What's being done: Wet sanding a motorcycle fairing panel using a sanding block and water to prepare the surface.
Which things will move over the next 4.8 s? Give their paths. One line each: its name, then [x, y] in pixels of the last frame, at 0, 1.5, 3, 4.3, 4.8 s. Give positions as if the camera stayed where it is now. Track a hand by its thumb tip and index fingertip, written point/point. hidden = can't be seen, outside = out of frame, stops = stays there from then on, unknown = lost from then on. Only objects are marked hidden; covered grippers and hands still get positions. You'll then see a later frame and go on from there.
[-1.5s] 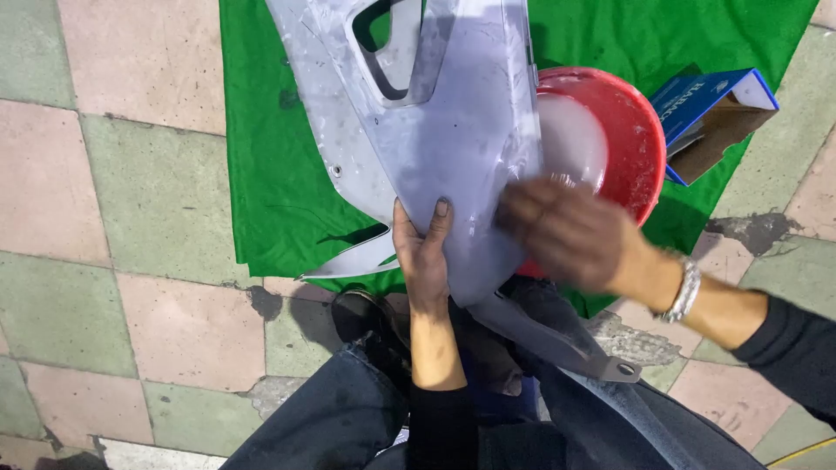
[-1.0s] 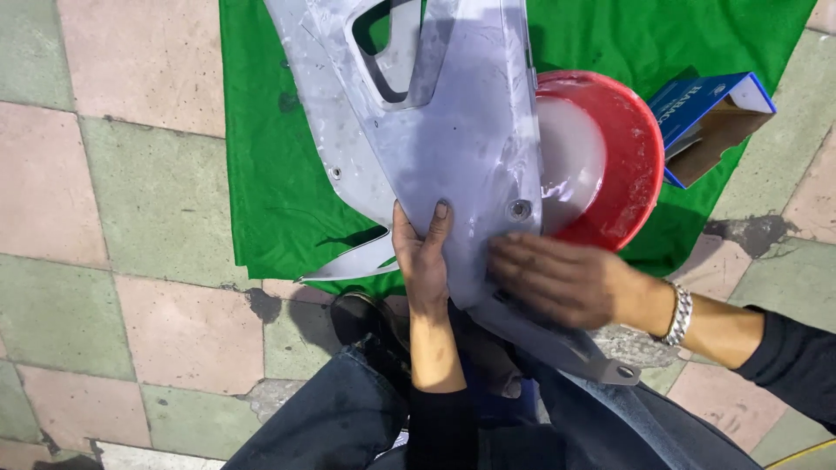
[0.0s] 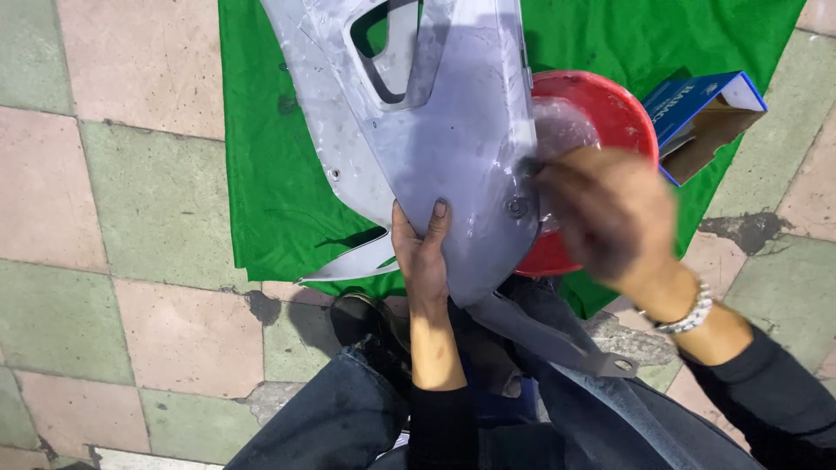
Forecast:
grey motorcycle fairing panel: [457, 145] [456, 143] [457, 145] [420, 158] [448, 187]
dark folded sandpaper pad: [529, 168] [489, 250] [501, 219] [474, 174] [566, 257]
left hand: [445, 192]/[429, 194] [445, 194]/[430, 191] [446, 195]/[430, 194] [433, 221]/[383, 172] [473, 263]/[415, 217]
right hand: [559, 213]/[539, 164] [505, 282]/[488, 273] [510, 260]/[496, 247] [457, 188]/[487, 165] [584, 244]/[568, 220]

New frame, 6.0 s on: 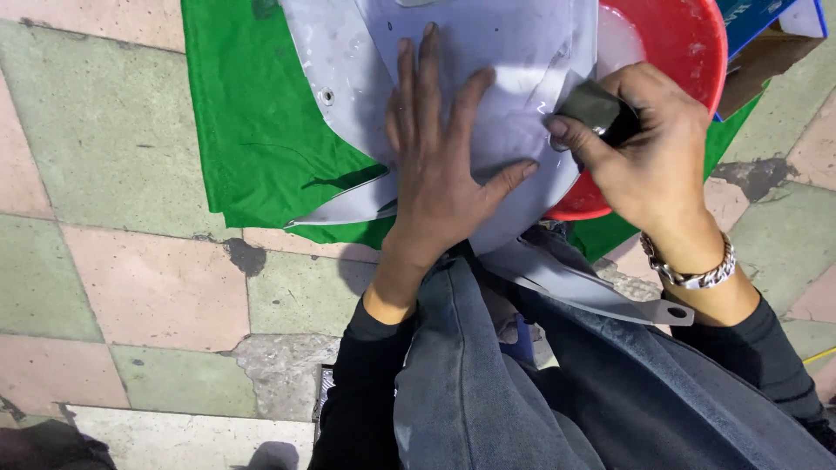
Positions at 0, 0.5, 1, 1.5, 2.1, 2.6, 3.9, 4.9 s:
dark folded sandpaper pad: [596, 112] [599, 116] [602, 120] [604, 120] [604, 122] [614, 107] [600, 131] [609, 118]
left hand: [542, 162]/[488, 68] [542, 157]/[417, 63] [536, 155]/[427, 78] [535, 154]/[432, 85] stops
right hand: [543, 121]/[602, 118] [563, 117]/[592, 121] [562, 107]/[591, 120] [569, 103]/[595, 112] [568, 110]/[600, 120] [580, 94]/[611, 106] [565, 117]/[596, 127] [566, 109]/[605, 120]

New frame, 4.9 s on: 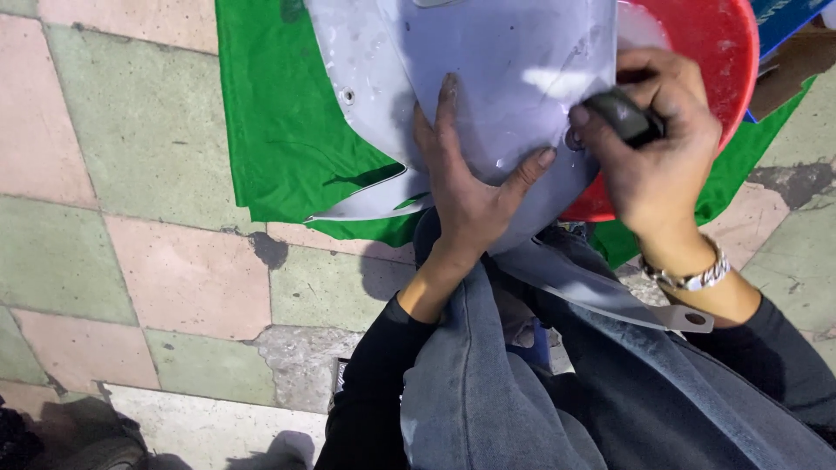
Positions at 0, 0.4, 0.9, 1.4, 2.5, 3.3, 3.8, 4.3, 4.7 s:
dark folded sandpaper pad: [620, 117] [629, 100] [613, 129] [634, 87] [630, 98] [625, 127] [632, 109] [625, 116] [612, 128]
right hand: [577, 108]/[616, 119] [586, 89]/[621, 101] [572, 119]/[603, 118] [589, 76]/[632, 91] [585, 94]/[626, 101] [586, 116]/[618, 126] [590, 96]/[625, 106] [583, 106]/[620, 115] [573, 117]/[605, 130]

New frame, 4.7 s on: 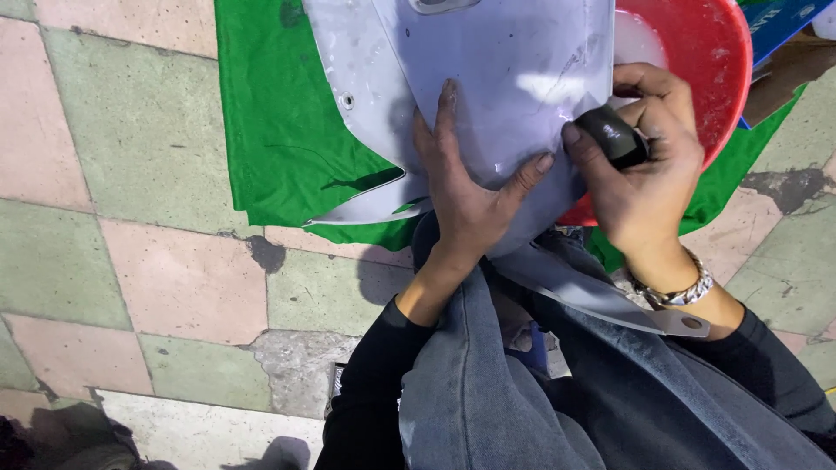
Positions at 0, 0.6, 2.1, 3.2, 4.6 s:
dark folded sandpaper pad: [610, 137] [618, 130] [625, 123] [633, 116] [615, 112]
right hand: [572, 126]/[603, 138] [580, 122]/[609, 124] [586, 115]/[613, 118] [583, 103]/[612, 117] [576, 110]/[621, 125]

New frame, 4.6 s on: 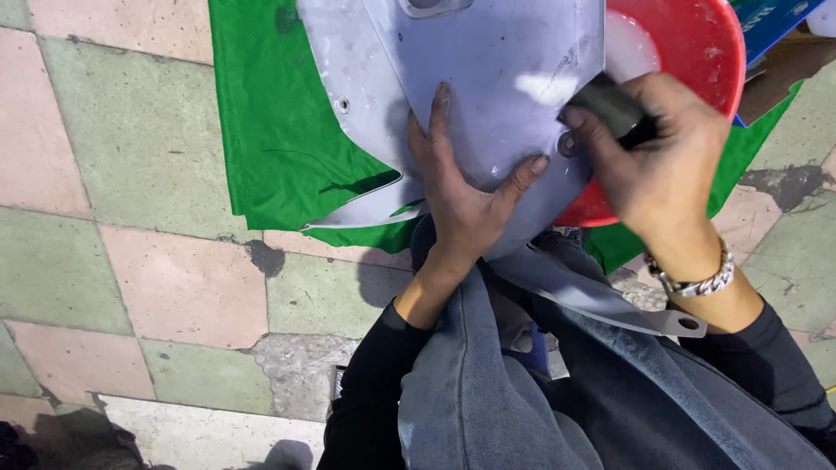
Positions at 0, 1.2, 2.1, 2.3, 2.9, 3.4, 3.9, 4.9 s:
dark folded sandpaper pad: [609, 111] [607, 119] [611, 112] [599, 128] [599, 112] [596, 112] [599, 114] [599, 120]
right hand: [569, 110]/[615, 125] [567, 118]/[612, 135] [575, 108]/[619, 127] [563, 122]/[618, 146] [566, 114]/[584, 103] [561, 118]/[583, 96] [569, 114]/[584, 99] [569, 122]/[591, 118]

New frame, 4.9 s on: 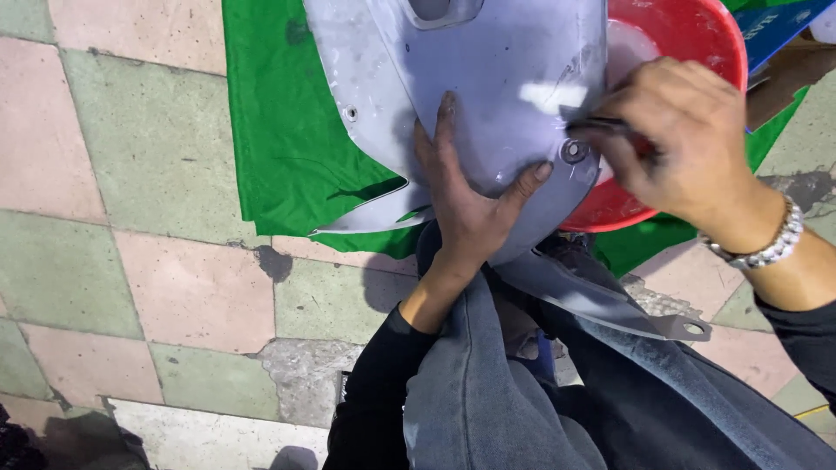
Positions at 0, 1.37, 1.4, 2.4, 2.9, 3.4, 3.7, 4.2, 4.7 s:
dark folded sandpaper pad: [604, 125] [593, 120] [589, 121] [614, 95] [638, 103] [637, 52] [630, 120] [626, 124] [615, 124]
right hand: [574, 128]/[595, 123] [552, 133]/[586, 117] [545, 130]/[580, 113] [631, 96]/[633, 117] [591, 102]/[623, 101] [590, 52]/[626, 66] [589, 121]/[625, 126] [590, 129]/[619, 130] [573, 127]/[612, 114]

